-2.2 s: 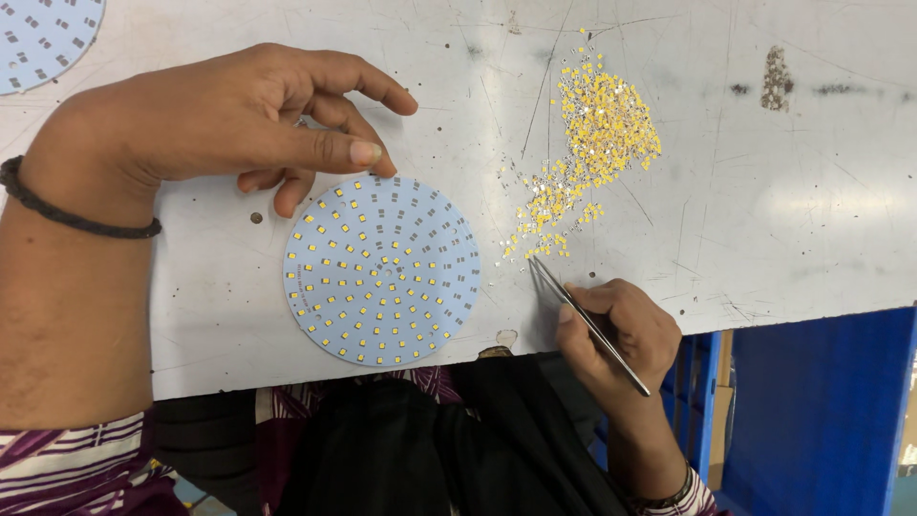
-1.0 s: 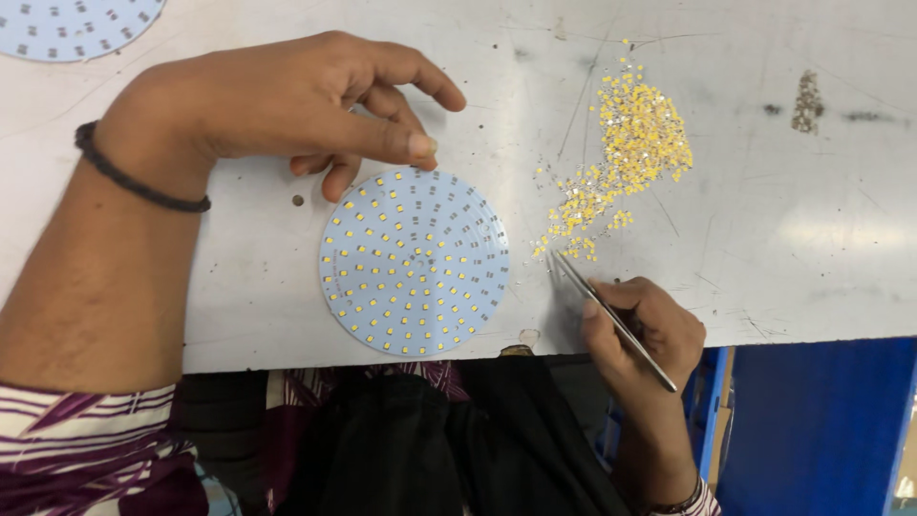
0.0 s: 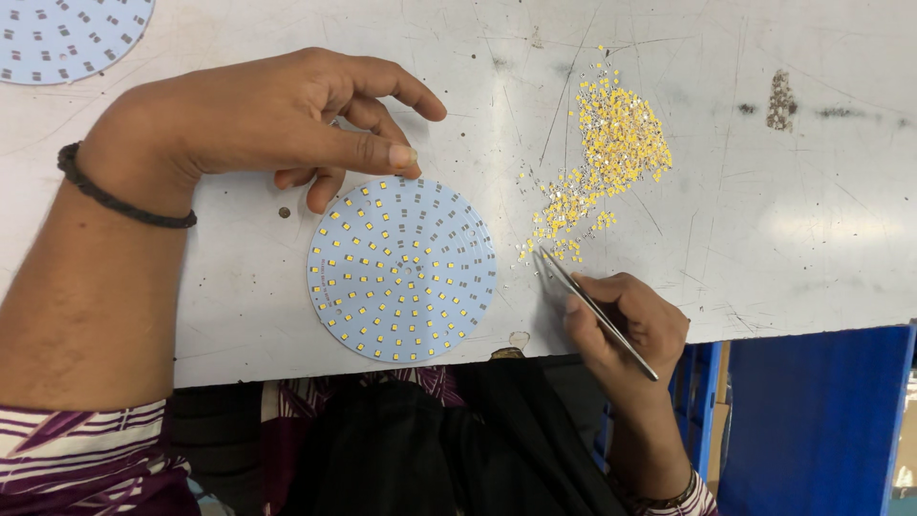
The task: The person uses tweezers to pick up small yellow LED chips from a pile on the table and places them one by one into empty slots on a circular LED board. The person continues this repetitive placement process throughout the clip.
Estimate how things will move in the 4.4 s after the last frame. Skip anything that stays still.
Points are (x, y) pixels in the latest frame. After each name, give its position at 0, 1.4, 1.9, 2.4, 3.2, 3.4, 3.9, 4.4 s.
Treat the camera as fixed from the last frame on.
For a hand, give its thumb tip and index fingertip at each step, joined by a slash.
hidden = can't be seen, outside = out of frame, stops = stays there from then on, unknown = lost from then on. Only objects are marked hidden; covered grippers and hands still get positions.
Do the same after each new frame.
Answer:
metal tweezers: (599, 314) (611, 319) (594, 327) (594, 325) (569, 354) (593, 349) (596, 330) (599, 326)
right hand: (575, 289)/(584, 285) (578, 282)/(593, 278) (564, 305)/(578, 301) (564, 303)/(578, 296) (533, 345)/(548, 332) (554, 332)/(573, 326) (560, 320)/(579, 308) (564, 311)/(581, 298)

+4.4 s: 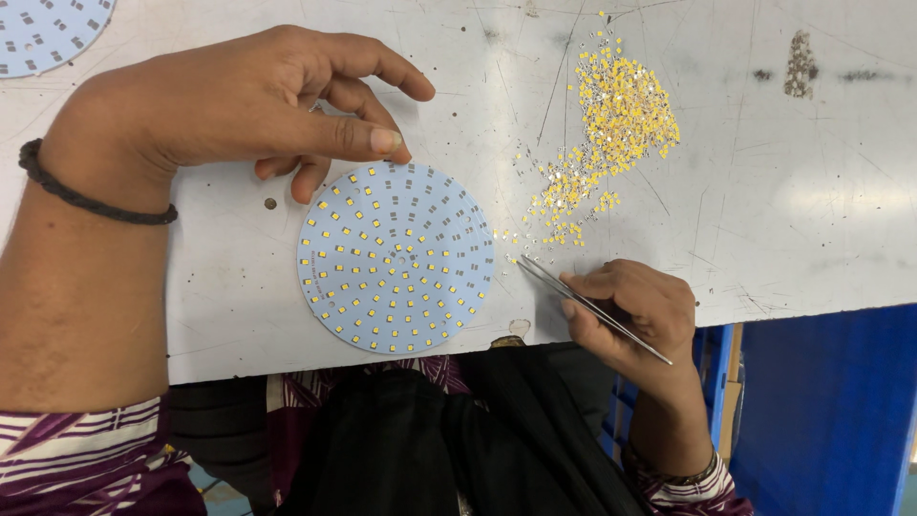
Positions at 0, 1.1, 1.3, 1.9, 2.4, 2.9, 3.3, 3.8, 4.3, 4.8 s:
metal tweezers: (596, 311) (590, 321) (581, 311) (613, 280) (602, 281) (606, 284) (567, 316) (601, 301) (596, 281) (588, 281)
left hand: (389, 145)/(422, 93) (390, 155)/(420, 97) (393, 157)/(422, 97) (391, 151)/(423, 94) (392, 147)/(426, 93) (394, 150)/(426, 92) (400, 161)/(426, 99) (401, 159)/(425, 103) (406, 165)/(441, 99) (401, 159)/(432, 97)
right hand: (560, 297)/(577, 283) (553, 316)/(564, 299) (551, 310)/(552, 291) (578, 276)/(587, 261) (570, 282)/(575, 259) (569, 281)/(580, 264) (532, 321)/(535, 297) (561, 291)/(570, 279) (564, 271)/(571, 255) (554, 277)/(568, 258)

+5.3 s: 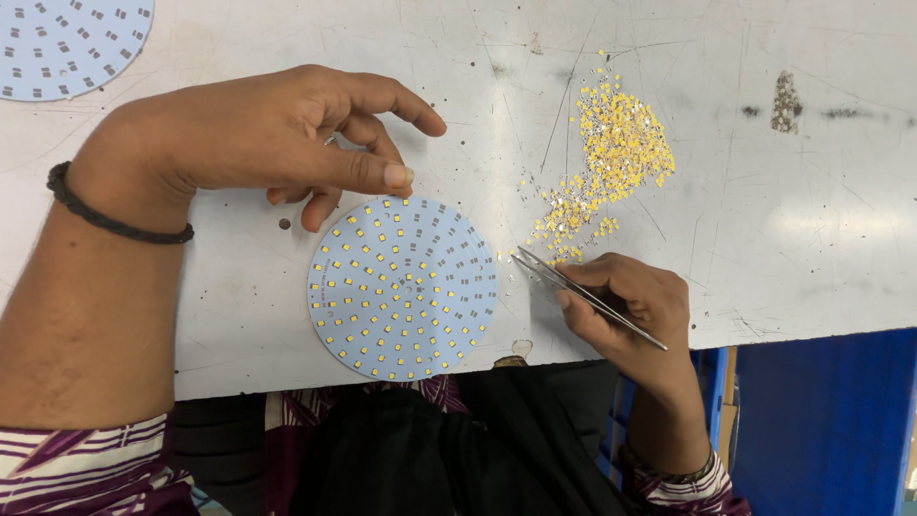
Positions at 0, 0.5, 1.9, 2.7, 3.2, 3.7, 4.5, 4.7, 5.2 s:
metal tweezers: (592, 300) (592, 305) (596, 338) (578, 306) (563, 358) (632, 319) (627, 313) (620, 314) (574, 356)
right hand: (556, 293)/(568, 272) (558, 300)/(568, 280) (547, 310)/(557, 300) (550, 294)/(557, 278) (525, 352)/(536, 338) (596, 303)/(607, 298) (593, 296)/(606, 290) (589, 300)/(602, 292) (539, 351)/(550, 337)

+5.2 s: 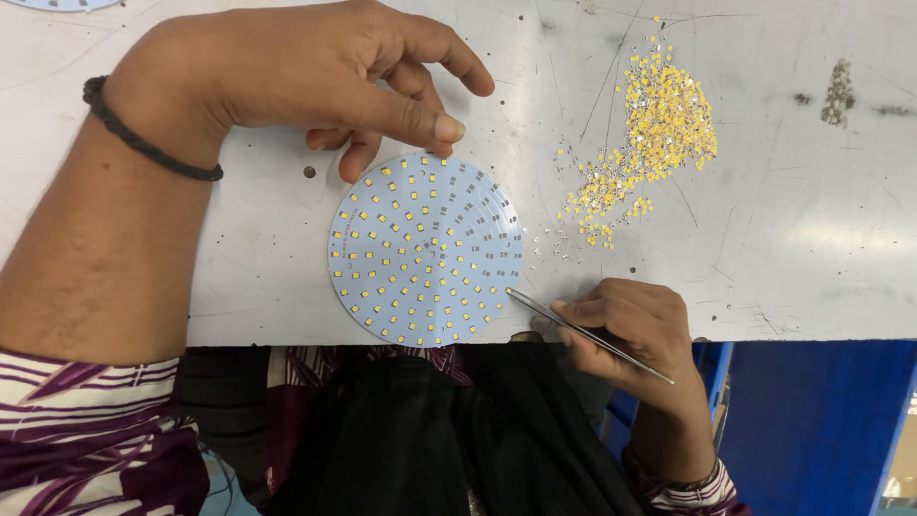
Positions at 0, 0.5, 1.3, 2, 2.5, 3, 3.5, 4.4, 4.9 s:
metal tweezers: (592, 337) (671, 309) (646, 320) (610, 324) (654, 301) (573, 327) (676, 321) (676, 307) (598, 338)
left hand: (444, 140)/(471, 88) (461, 143)/(477, 83) (454, 150)/(492, 97) (457, 149)/(495, 100) (477, 160)/(498, 97) (471, 160)/(491, 102) (470, 159)/(493, 99) (467, 157)/(495, 98) (467, 163)/(483, 106)
right hand: (556, 329)/(568, 316) (639, 291)/(649, 290) (608, 301)/(620, 292) (577, 318)/(585, 299) (624, 283)/(635, 278) (535, 324)/(548, 307) (626, 294)/(636, 293) (646, 286)/(658, 280) (561, 328)/(570, 315)

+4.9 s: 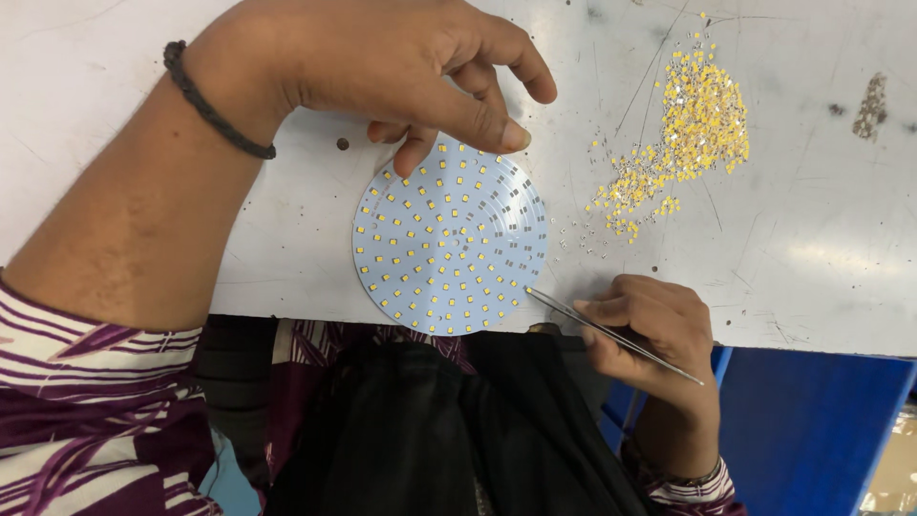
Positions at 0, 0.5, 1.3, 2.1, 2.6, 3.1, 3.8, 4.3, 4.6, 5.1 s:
metal tweezers: (616, 337) (706, 310) (694, 307) (613, 308) (713, 294) (702, 300) (575, 315) (556, 328) (725, 263) (707, 307)
left hand: (511, 147)/(524, 88) (531, 148)/(543, 89) (531, 149)/(545, 87) (509, 150)/(529, 89) (531, 165)/(550, 99) (513, 132)/(528, 75) (498, 139)/(523, 85) (494, 138)/(518, 86) (500, 134)/(528, 85) (527, 139)/(533, 79)
right hand: (579, 324)/(589, 312) (677, 284)/(686, 282) (664, 290)/(678, 282) (578, 309)/(583, 287) (682, 280)/(691, 272) (668, 283)/(678, 273) (538, 309)/(551, 291) (524, 316)/(539, 301) (714, 236)/(717, 232) (681, 282)/(689, 281)

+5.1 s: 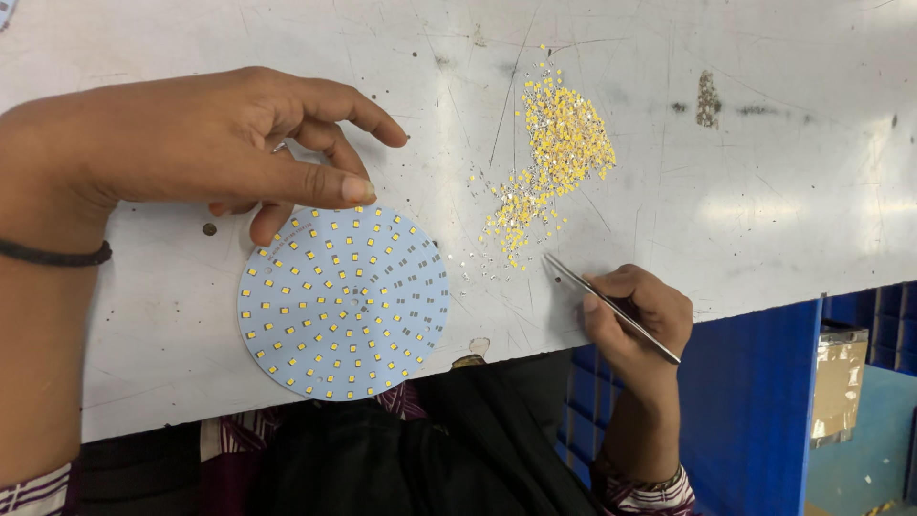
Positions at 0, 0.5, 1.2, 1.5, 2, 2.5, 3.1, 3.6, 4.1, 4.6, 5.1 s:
metal tweezers: (613, 308) (596, 318) (507, 378) (487, 380) (566, 339) (582, 320) (578, 338) (518, 387) (594, 316) stops
left hand: (392, 200)/(398, 136) (393, 204)/(401, 138) (368, 204)/(384, 142) (369, 197)/(383, 138) (364, 203)/(393, 140) (392, 203)/(400, 136) (374, 211)/(396, 143) (373, 203)/(383, 138) (390, 204)/(408, 141) (395, 207)/(404, 140) (397, 207)/(402, 141)
right hand: (586, 290)/(593, 288) (563, 308)/(579, 298) (478, 361)/(492, 350) (457, 361)/(473, 351) (533, 318)/(548, 316) (555, 306)/(564, 296) (545, 321)/(557, 314) (484, 370)/(505, 364) (570, 299)/(573, 293) (559, 304)/(567, 297) (570, 294)/(574, 288)

